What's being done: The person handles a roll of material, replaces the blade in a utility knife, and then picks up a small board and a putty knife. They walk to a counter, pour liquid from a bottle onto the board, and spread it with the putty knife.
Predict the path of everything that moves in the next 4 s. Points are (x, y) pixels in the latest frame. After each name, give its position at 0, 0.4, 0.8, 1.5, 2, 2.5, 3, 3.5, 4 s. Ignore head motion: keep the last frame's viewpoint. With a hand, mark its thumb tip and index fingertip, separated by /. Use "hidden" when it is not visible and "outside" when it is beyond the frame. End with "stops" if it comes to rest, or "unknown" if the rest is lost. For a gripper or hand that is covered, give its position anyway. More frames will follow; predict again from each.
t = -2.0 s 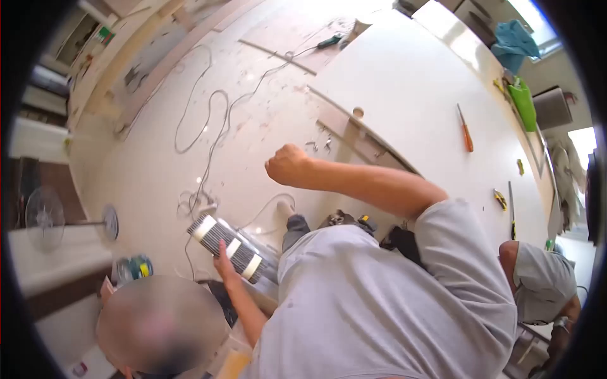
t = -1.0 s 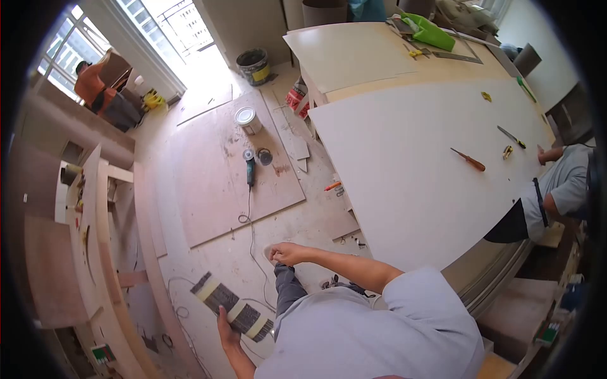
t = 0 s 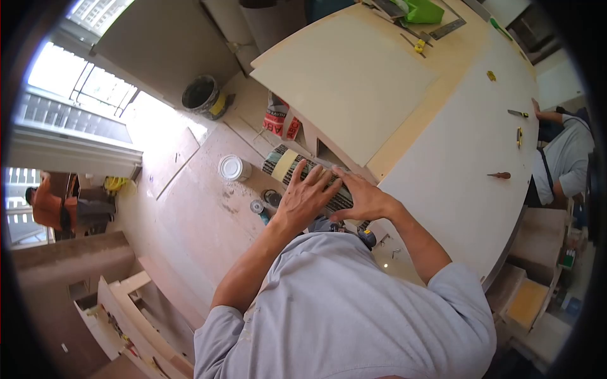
grey carpet roll with tape bands: (305, 178) (363, 135) (383, 141) (352, 131) (311, 94) (308, 67) (388, 18) (379, 18) (379, 18)
left hand: (321, 199)/(342, 179) (289, 101)/(287, 91) (274, 93)/(275, 106) (205, 144)/(206, 150) (275, 76)/(291, 82) (262, 61)/(274, 49) (344, 7)/outside (313, 77)/(325, 66) (265, 49)/(270, 48)
right hand: (333, 219)/(340, 169) (395, 128)/(361, 127) (387, 118)/(364, 113) (353, 114)/(332, 111) (279, 81)/(310, 74) (262, 99)/(267, 95) (251, 170)/(259, 171) (266, 173)/(279, 173) (276, 119)/(277, 122)

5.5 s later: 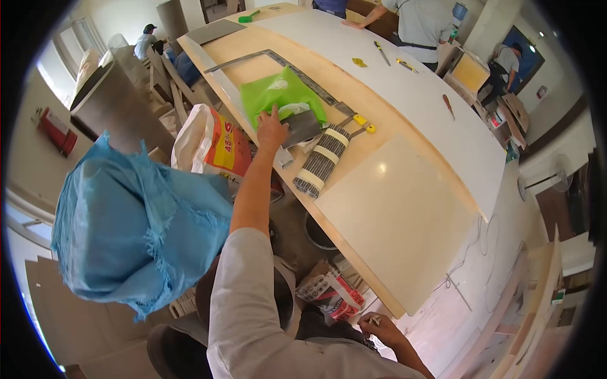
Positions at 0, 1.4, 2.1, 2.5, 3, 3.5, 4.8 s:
yellow and red blade case: hidden hidden (289, 111) (367, 159) (450, 269) (481, 322) (452, 333)
left hand: (283, 117)/(277, 115) (353, 156)/(357, 156) (282, 109)/(282, 107) (353, 132)/(355, 139) (460, 238)/(453, 251) (489, 314)/(488, 311) (442, 313)/(444, 318)
right hand: (362, 324)/(360, 325) (372, 194)/(372, 179) (364, 294)/(359, 294) (396, 201)/(402, 191) (453, 284)/(441, 279) (481, 333)/(472, 329) (462, 348)/(466, 337)

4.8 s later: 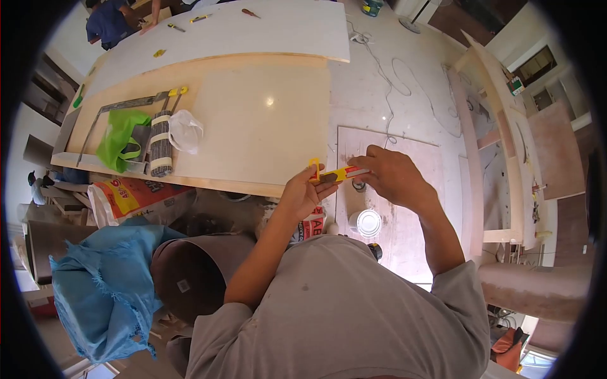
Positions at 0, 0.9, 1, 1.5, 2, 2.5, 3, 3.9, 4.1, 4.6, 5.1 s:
yellow and red blade case: (340, 173) (350, 159) (351, 156) (373, 152) (391, 155) (337, 145) (262, 136) (252, 139) (237, 66) (360, 50) (395, 76)
blue and black utility knife: hidden hidden hidden hidden hidden hidden hidden (109, 120) (164, 80) (323, 93) (366, 108)
left hand: (313, 164)/(324, 167) (310, 134)/(320, 134) (309, 132)/(321, 132) (343, 129)/(353, 129) (372, 133)/(383, 138) (319, 131)/(334, 133) (158, 126)/(153, 121) (107, 132)/(109, 131) (156, 101)/(164, 92) (314, 113)/(318, 107) (357, 121)/(351, 129)
right hand: (361, 179)/(356, 164) (371, 176)/(370, 164) (370, 175)/(370, 161) (391, 173)/(392, 159) (404, 173)/(405, 159) (356, 162)/(354, 147) (268, 145)/(268, 142) (252, 149)/(255, 147) (234, 81)/(234, 79) (358, 61)/(341, 60) (394, 89)/(382, 88)

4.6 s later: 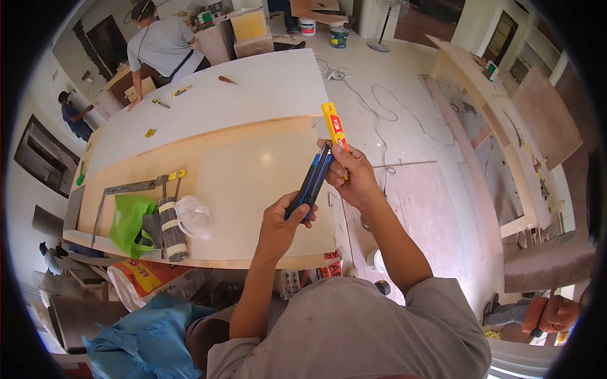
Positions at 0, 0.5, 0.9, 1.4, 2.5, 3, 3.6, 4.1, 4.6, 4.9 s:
yellow and red blade case: (336, 131) (375, 145) (355, 143) (350, 153) (347, 183) (352, 182) (346, 185) (332, 188) (274, 244) (245, 248)
blue and black utility knife: (311, 182) (354, 186) (323, 202) (293, 186) (292, 182) (302, 194) (302, 196) (294, 200) (261, 251) (233, 257)
left hand: (307, 205)/(310, 195) (348, 201)/(344, 206) (312, 195)/(330, 224) (289, 195)/(300, 211) (295, 186)/(293, 172) (316, 197)/(307, 182) (319, 200)/(307, 185) (312, 208)/(303, 197) (152, 244)/(146, 233) (124, 233)/(124, 232)
right hand: (336, 145)/(320, 144) (376, 159)/(365, 160) (354, 157)/(347, 164) (345, 168)/(339, 170) (333, 202)/(335, 195) (338, 203)/(339, 193) (332, 203)/(333, 196) (318, 207)/(323, 202) (275, 255)/(277, 254) (243, 260)/(247, 258)

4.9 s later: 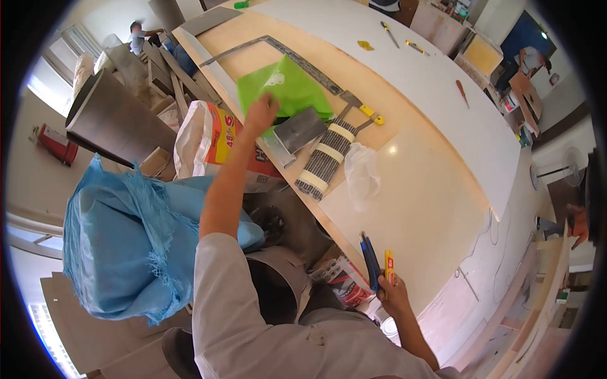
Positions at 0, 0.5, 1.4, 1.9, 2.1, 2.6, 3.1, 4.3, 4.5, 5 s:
yellow and red blade case: (390, 267) (343, 160) hidden hidden hidden hidden hidden (429, 253) hidden hidden
blue and black utility knife: (370, 261) (322, 152) hidden hidden hidden hidden hidden (417, 250) (413, 247) (420, 217)
white plastic bag: (362, 174) (362, 174) (362, 174) (359, 177) (366, 174) (395, 228) (403, 235) (429, 230) (426, 237) (411, 224)
green tote bag: (285, 91) (289, 83) (313, 86) (289, 96) (290, 86) (277, 90) (275, 92) (281, 92) stops
left hand: (274, 104)/(273, 101) (278, 62)/(282, 44) (295, 84)/(292, 68) (321, 133)/(317, 133) (278, 86)/(275, 83) (282, 85)/(281, 80) (275, 89)/(273, 84) (426, 246)/(424, 250) (422, 234)/(421, 239) (420, 206)/(421, 209)
right hand: (380, 277)/(379, 272) (333, 167)/(331, 167) (339, 225)/(333, 217) (372, 180)/(375, 173) (391, 176)/(392, 171) (414, 240)/(416, 235) (423, 244)/(424, 240) (435, 250)/(435, 247) (430, 256)/(433, 250) (401, 277)/(403, 269)

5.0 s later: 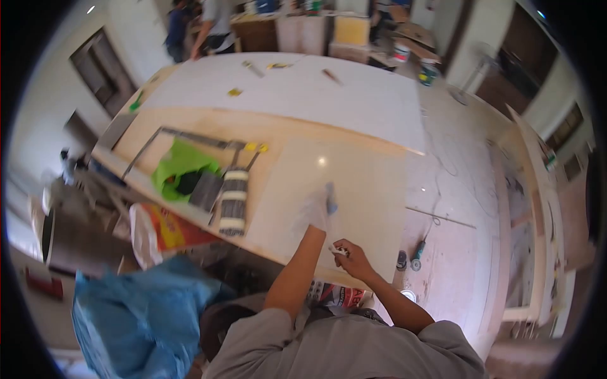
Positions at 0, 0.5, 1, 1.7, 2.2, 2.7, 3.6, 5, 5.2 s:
white plastic bag: (318, 210) (315, 208) (219, 225) hidden hidden hidden hidden hidden hidden
white spreader board with yellow-stained edge: hidden hidden hidden hidden hidden hidden hidden (190, 169) (179, 180)
left hand: (324, 191)/(328, 193) (317, 217)/(316, 215) (160, 171)/(160, 164) (224, 198)/(215, 199) (248, 216)/(235, 190) (224, 194)/(217, 187) (198, 169)/(193, 160) (174, 176)/(173, 178) (156, 187)/(163, 182)
right hand: (333, 256)/(333, 249) (333, 207)/(325, 208) (219, 203)/(218, 209) (292, 268)/(295, 272) (333, 291)/(326, 286) (349, 297)/(346, 285) (308, 288)/(306, 285) (286, 233)/(290, 237) (252, 214)/(254, 214)

